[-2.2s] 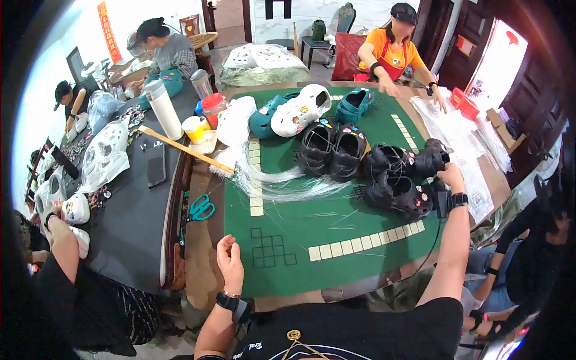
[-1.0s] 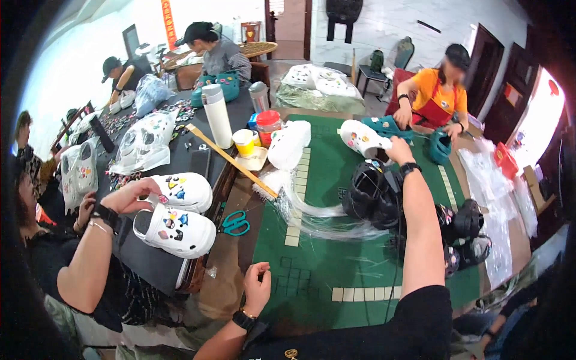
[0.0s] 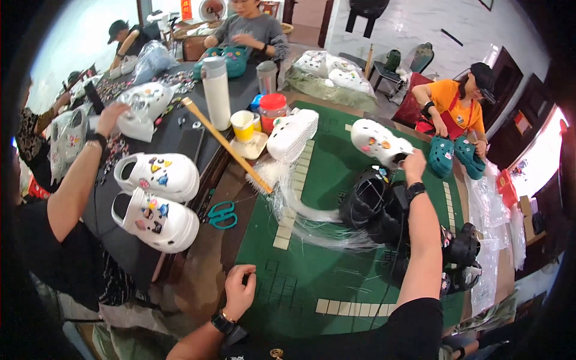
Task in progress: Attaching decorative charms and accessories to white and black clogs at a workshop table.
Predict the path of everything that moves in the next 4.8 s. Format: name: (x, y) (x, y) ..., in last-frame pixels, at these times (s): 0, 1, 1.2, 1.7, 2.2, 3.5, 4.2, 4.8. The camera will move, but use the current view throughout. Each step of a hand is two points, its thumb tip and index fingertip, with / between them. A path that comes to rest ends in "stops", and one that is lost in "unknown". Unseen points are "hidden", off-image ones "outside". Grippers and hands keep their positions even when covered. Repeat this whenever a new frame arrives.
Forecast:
white clog with pink and green charms: (382, 144) (263, 290) (270, 282) (271, 283) hidden (258, 279) (253, 268) (259, 281)
white clog with pink and green charms: (292, 135) (292, 135) (292, 135) (296, 137) (324, 154) (297, 271) stops
thin clear plastic string: hidden hidden hidden hidden hidden hidden (319, 307) (398, 300)
left hand: (252, 275)/(253, 269) (235, 270)/(244, 258) (260, 281)/(242, 255) (260, 284)/(243, 259) unknown
right hand: (411, 154)/(412, 151) (309, 296)/(320, 299) (311, 176)/(305, 153) (311, 148)/(292, 135) (338, 149)/(337, 134) (305, 275)/(301, 258) (322, 312)/(327, 310) (402, 300)/(400, 304)

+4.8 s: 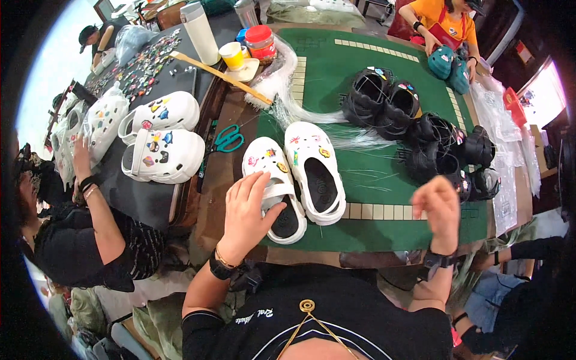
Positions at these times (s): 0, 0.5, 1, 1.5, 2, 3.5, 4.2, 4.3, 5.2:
thin clear plastic string: (421, 193) (331, 184) (307, 243) (315, 257) (312, 252) (304, 192) (295, 154) (296, 154) (291, 164)
left hand: (278, 206)/(270, 178) (277, 214)/(273, 193) (283, 245)/(290, 224) (284, 277)/(296, 265) (286, 254)/(292, 258) (242, 201)/(251, 211) (250, 164)/(260, 160) (255, 160)/(265, 157) (282, 165)/(289, 166)
right hand: (426, 192)/(424, 198) (340, 190)/(340, 194) (339, 234)/(343, 229) (337, 248)/(341, 245) (342, 246)/(345, 244) (354, 173)/(354, 169) (335, 134)/(336, 128) (333, 132)/(335, 125) (300, 166)/(299, 159)

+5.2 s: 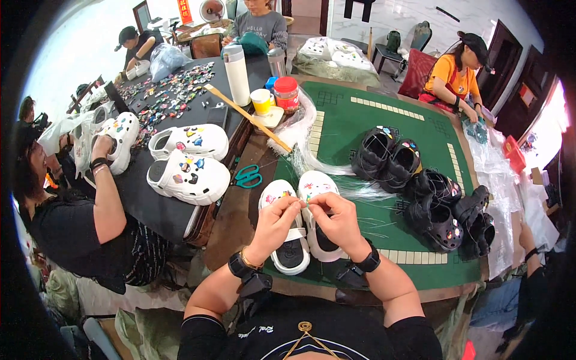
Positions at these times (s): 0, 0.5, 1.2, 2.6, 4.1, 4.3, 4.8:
clear plastic bag: (68, 135) (68, 135) (68, 135) (68, 135) (464, 141) (483, 160) (492, 188)
thin clear plastic string: (304, 204) (306, 206) (306, 207) (304, 210) (295, 218) (297, 217) (302, 216)
left hand: (297, 204)/(303, 206) (297, 205)/(302, 209) (298, 208)/(304, 211) (300, 213)/(302, 211) (293, 220)/(292, 218) (293, 220)/(292, 217) (298, 219)/(295, 215)
right hand: (312, 207)/(312, 201) (313, 208)/(313, 202) (314, 208)/(313, 203) (310, 212)/(311, 210) (442, 169)/(444, 154) (468, 191)/(472, 182) (362, 214)/(362, 202)

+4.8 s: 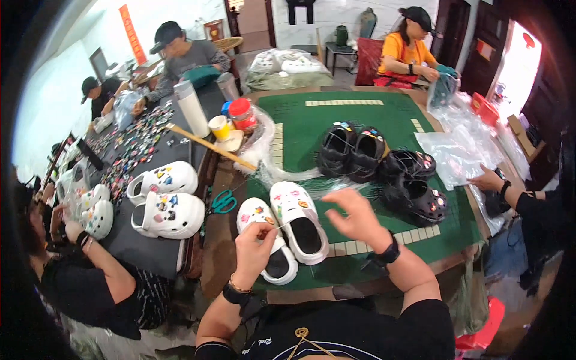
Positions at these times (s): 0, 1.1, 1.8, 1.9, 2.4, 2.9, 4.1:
white clog with pink and green charms: (265, 238) (265, 238) (265, 238) (265, 238) (264, 241) (280, 239) (440, 175)
white clog with pink and green charms: (299, 221) (299, 221) (299, 221) (299, 221) (297, 212) (309, 202) (461, 201)
white clog with blue and yellow charms: (165, 180) (165, 180) (165, 180) (165, 180) (164, 180) (177, 181) (233, 223)
white clog with game controller charm: (168, 215) (168, 215) (168, 215) (168, 215) (167, 213) (195, 223) (266, 241)
left hand: (274, 231)/(270, 228) (275, 233)/(272, 232) (184, 217)/(174, 201) (153, 209)/(144, 189) (144, 196)/(141, 193) (158, 209)/(153, 208) (243, 236)/(229, 240)
right hand: (333, 211)/(329, 199) (282, 233)/(277, 226) (303, 227)/(307, 222) (305, 245)/(313, 238) (270, 236)/(284, 230) (299, 226)/(307, 221) (323, 246)/(310, 241)

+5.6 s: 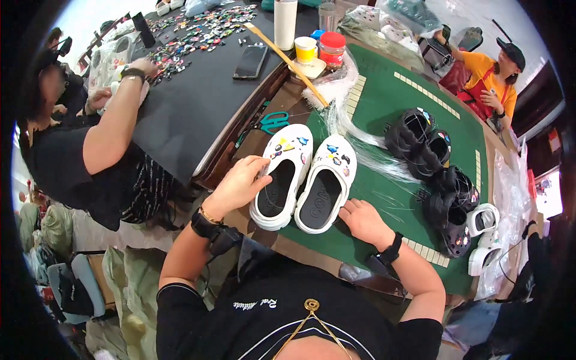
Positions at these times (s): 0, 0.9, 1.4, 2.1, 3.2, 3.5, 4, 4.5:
white clog with blue and yellow charms: (283, 175) (282, 174) (290, 170) stops
white clog with game controller charm: (326, 184) (326, 184) (335, 178) stops
thin clear plastic string: (342, 210) (343, 177) (321, 168) (304, 172) (330, 184) (334, 179) (344, 174) (350, 173)
left hand: (268, 178)/(268, 161) (269, 202)/(270, 196) (294, 170)/(296, 169) (289, 167)/(293, 162) (313, 128)/(312, 136) (329, 136)/(330, 143) (350, 151)/(344, 152) (358, 164)/(352, 163)
right hand: (348, 219)/(344, 215) (348, 188)/(356, 175) (348, 179)/(355, 169) (312, 184)/(314, 181) (340, 225)/(338, 219) (336, 221)/(335, 215) (341, 201)/(341, 195) (343, 195)/(344, 189)

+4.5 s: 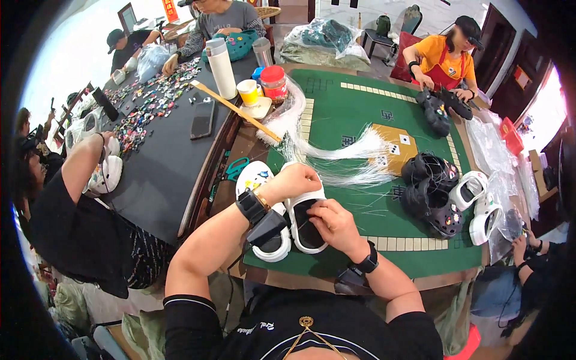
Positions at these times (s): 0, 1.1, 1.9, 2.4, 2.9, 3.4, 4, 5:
thin clear plastic string: (312, 198) (307, 177) (305, 181) (304, 183) (300, 183) (303, 182) (306, 183) hidden
left hand: (319, 186)/(314, 187) (300, 178)/(297, 181) (302, 184)/(297, 185) (301, 185)/(297, 188) (294, 179)/(291, 181) (301, 180)/(297, 180) (303, 185)/(300, 185) (170, 162)/(161, 133)
right hand: (312, 220)/(311, 214) (314, 177)/(312, 177) (311, 184)/(312, 181) (308, 186)/(310, 182) (302, 185)/(304, 181) (306, 184)/(307, 181) (309, 186)/(310, 183) (281, 209)/(290, 206)

